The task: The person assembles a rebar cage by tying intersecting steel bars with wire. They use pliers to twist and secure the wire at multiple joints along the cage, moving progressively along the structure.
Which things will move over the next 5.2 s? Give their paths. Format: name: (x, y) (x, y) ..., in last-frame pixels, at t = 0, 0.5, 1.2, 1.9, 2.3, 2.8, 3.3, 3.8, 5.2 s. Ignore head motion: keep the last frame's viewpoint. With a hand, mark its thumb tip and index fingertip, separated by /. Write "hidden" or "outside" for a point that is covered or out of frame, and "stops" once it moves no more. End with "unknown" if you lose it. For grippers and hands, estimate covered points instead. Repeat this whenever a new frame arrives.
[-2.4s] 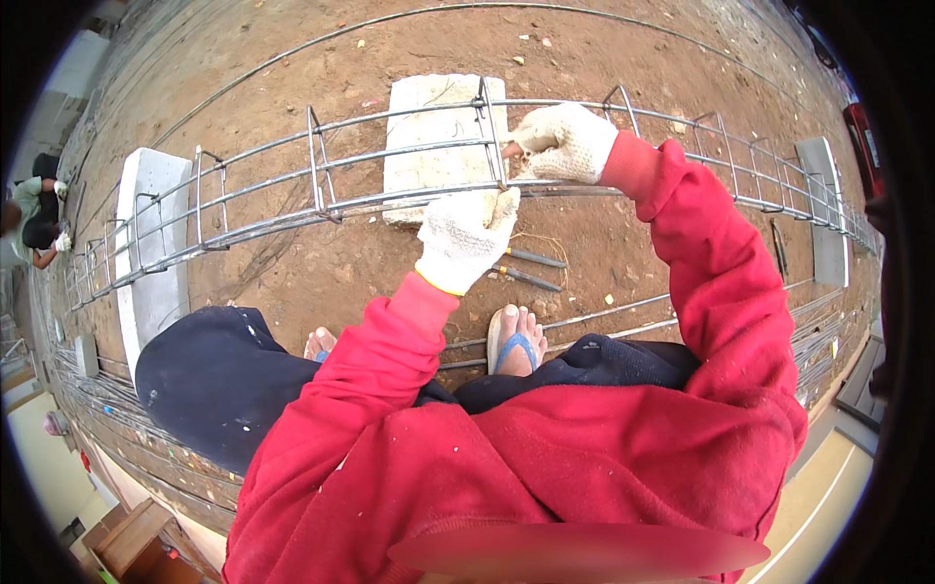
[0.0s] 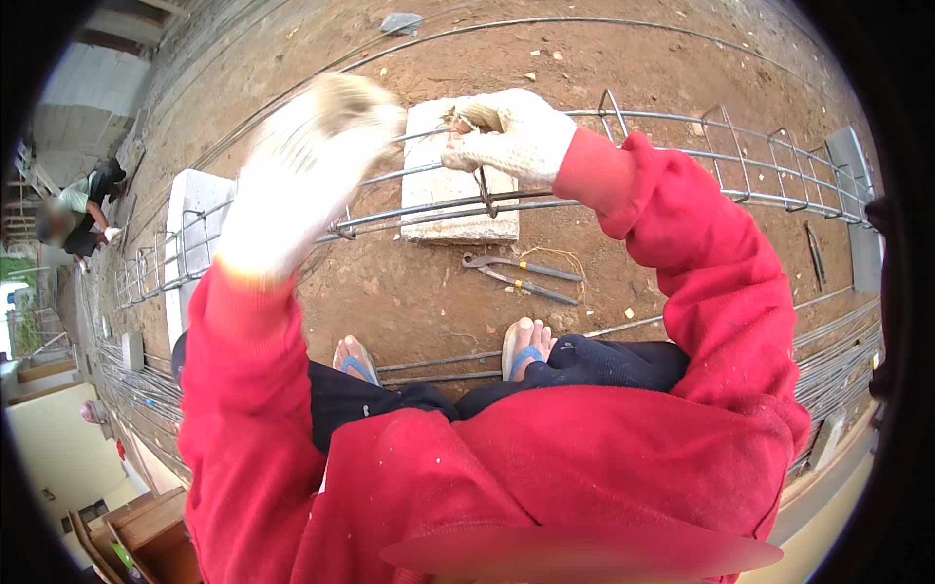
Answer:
metal pliers with gray and orange handles: (517, 273) (517, 273) (517, 273) (517, 273) (512, 271) (504, 286) (591, 261) (560, 203) (569, 193)
thin tie wire: (438, 128) (481, 166) (487, 207) hidden hidden hidden (575, 254) hidden hidden
left hand: (394, 123)/(394, 107) (490, 217)/(488, 194) (456, 205)/(471, 191) (274, 252)/(267, 261) (491, 320)/(490, 326) (507, 326)/(482, 325) (633, 296)/(658, 298) (606, 240)/(637, 240) (580, 220)/(607, 216)
right hand: (454, 144)/(456, 142) (450, 131)/(435, 114) (492, 291)/(477, 278) (532, 306)/(522, 293) (554, 280)/(551, 261) (552, 307)/(548, 280) (669, 269)/(627, 176) (585, 144)/(548, 96) (565, 235)/(618, 259)

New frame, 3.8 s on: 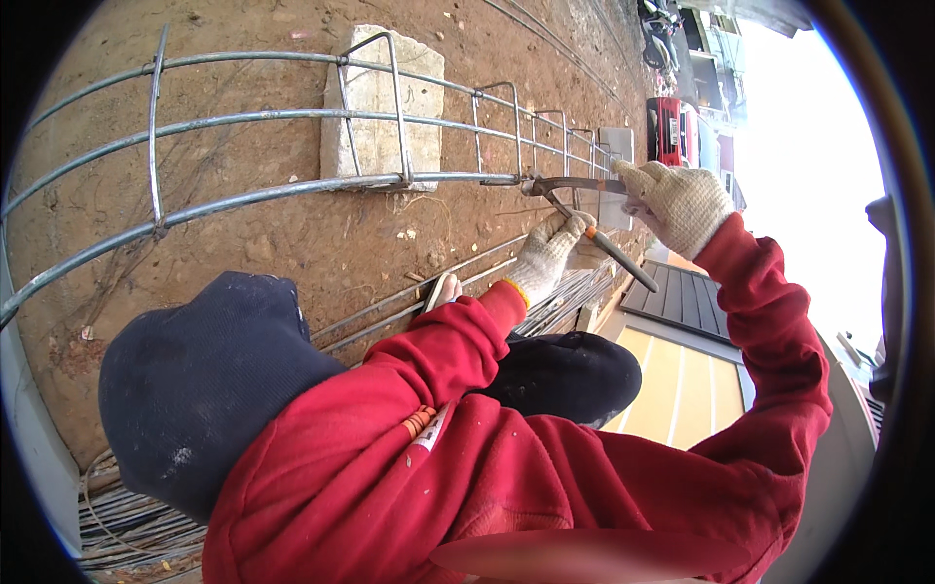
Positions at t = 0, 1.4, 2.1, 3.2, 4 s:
metal pliers with gray and orange handles: (589, 209) (597, 206) (599, 201) (606, 211) (598, 175)
left hand: (578, 224)/(588, 225) (582, 215)/(558, 201) (577, 179)/(582, 185) (585, 172)/(593, 199) (547, 184)/(535, 199)
right hand: (642, 206)/(626, 164) (643, 248)/(635, 252) (643, 207)/(639, 186) (630, 263)/(649, 169) (659, 183)/(648, 163)

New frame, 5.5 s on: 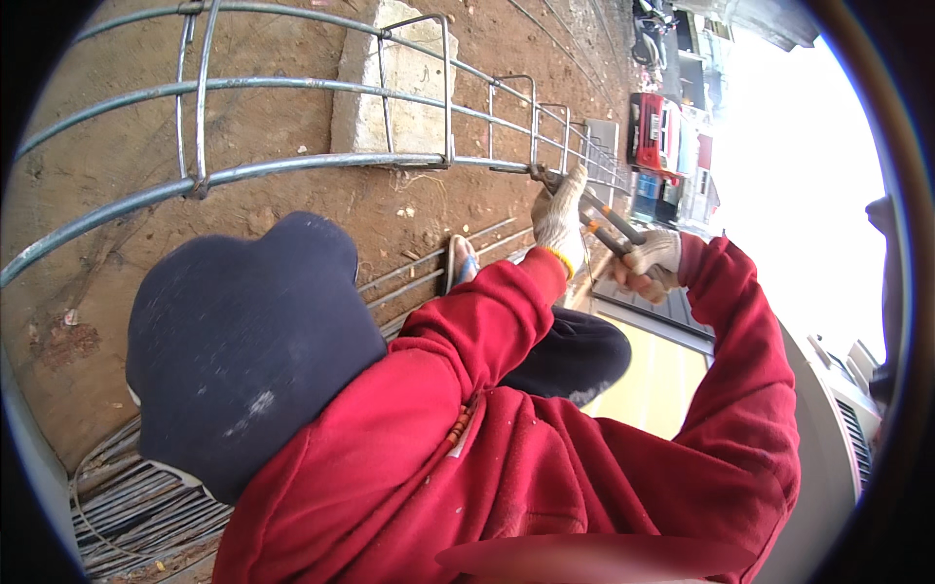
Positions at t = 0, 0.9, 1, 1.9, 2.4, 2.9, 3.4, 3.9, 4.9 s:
metal pliers with gray and orange handles: (596, 218) (504, 206) (513, 203) (585, 217) stops
thin tie wire: hidden hidden hidden (487, 189) (525, 148) (528, 153) (536, 167) (536, 166) (534, 160)
left hand: (576, 171)/(574, 179) (466, 198)/(466, 197) (471, 204)/(472, 202) (486, 195)/(482, 186) (506, 163)/(505, 151) (515, 165)/(510, 157) (516, 172)/(518, 161) (526, 173)/(523, 162) (524, 173)/(526, 166)
right hand: (625, 263)/(623, 283) (484, 218)/(483, 206) (480, 210)/(478, 186) (537, 205)/(531, 183) (550, 144)/(540, 121) (553, 138)/(548, 122) (550, 191)/(558, 175) (542, 180)/(556, 173) (555, 150)/(540, 143)

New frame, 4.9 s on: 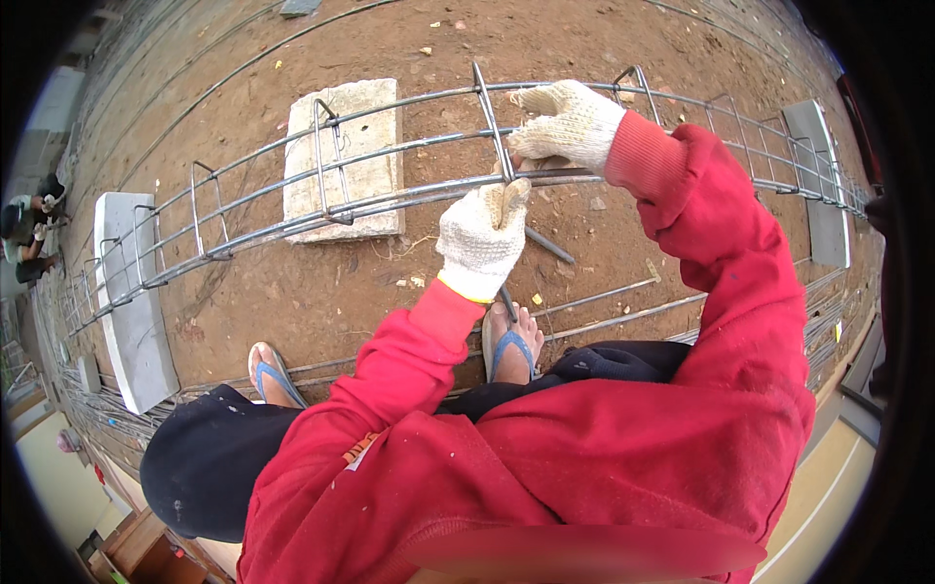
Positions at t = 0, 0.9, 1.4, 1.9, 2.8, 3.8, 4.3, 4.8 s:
thin tie wire: (513, 172) (495, 235) (531, 255) (500, 183) (546, 72) (563, 89) (525, 106) (532, 83)
left hand: (517, 199)/(514, 187) (491, 205)/(500, 210) (459, 198)/(485, 201) (492, 194)/(526, 171) (486, 183)/(531, 179) (474, 181)/(508, 185) (509, 203)/(496, 182) (504, 206)/(511, 185)
right hand: (519, 140)/(515, 140) (544, 225)/(518, 181) (512, 206)/(491, 167) (510, 180)/(495, 160) (510, 104)/(477, 99) (525, 113)/(486, 106) (526, 115)/(487, 107) (498, 114)/(469, 99)

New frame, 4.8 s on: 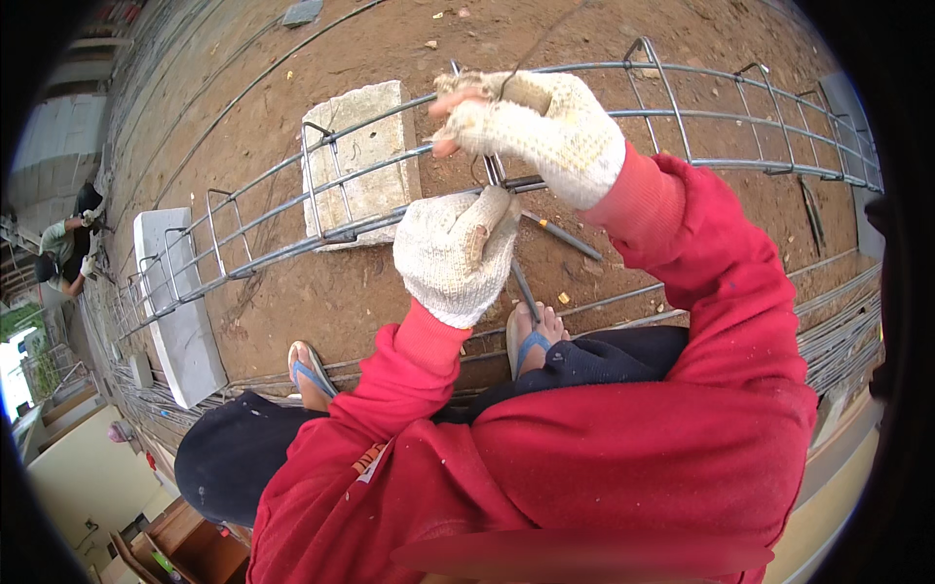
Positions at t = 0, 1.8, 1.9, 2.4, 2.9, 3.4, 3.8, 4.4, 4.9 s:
metal pliers with gray and orange handles: (532, 238) (523, 241) (526, 241) (647, 327) (625, 230) (630, 221) (621, 182) (673, 250) (634, 315)
left hand: (502, 214)/(503, 194) (463, 351)/(451, 346) (480, 333)/(467, 329) (609, 349)/(631, 293) (648, 239)/(699, 204) (625, 220)/(685, 183) (585, 160)/(667, 117) (623, 221)/(692, 191) (534, 240)/(663, 202)
right hand: (464, 126)/(442, 109) (548, 255)/(552, 215) (549, 258)/(554, 217) (661, 366)/(673, 338) (603, 184)/(609, 130) (611, 155)/(612, 100) (700, 248)/(592, 60) (719, 292)/(669, 175) (571, 436)/(645, 329)

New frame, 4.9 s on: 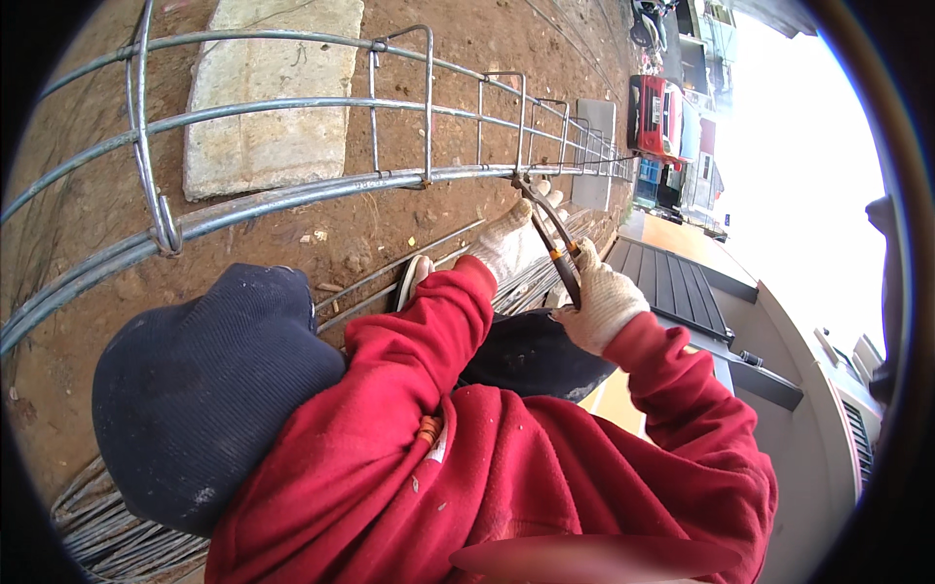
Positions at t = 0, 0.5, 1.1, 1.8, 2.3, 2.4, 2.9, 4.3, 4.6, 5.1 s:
metal pliers with gray and orange handles: (560, 245) (585, 244) (577, 245) (577, 244) (534, 233) (527, 215) (468, 211) (487, 199) stops
thin tie wire: hidden hidden hidden hidden hidden hidden hidden (474, 202) (482, 206) (507, 177)
left hand: (516, 202)/(549, 186) (554, 179)/(562, 184) (551, 176)/(568, 182) (565, 174)/(564, 194) (520, 186)/(511, 189) (511, 187)/(496, 181) (458, 192)/(455, 165) (465, 217)/(461, 207) (471, 221)/(471, 211) (511, 162)/(507, 153)
right hand: (563, 309)/(582, 250) (595, 271)/(576, 271) (594, 300)/(585, 284) (586, 290)/(568, 297) (548, 246)/(546, 251) (535, 239)/(533, 238) (452, 253)/(442, 235) (495, 188)/(479, 170) (500, 192)/(489, 174) (577, 151)/(582, 137)

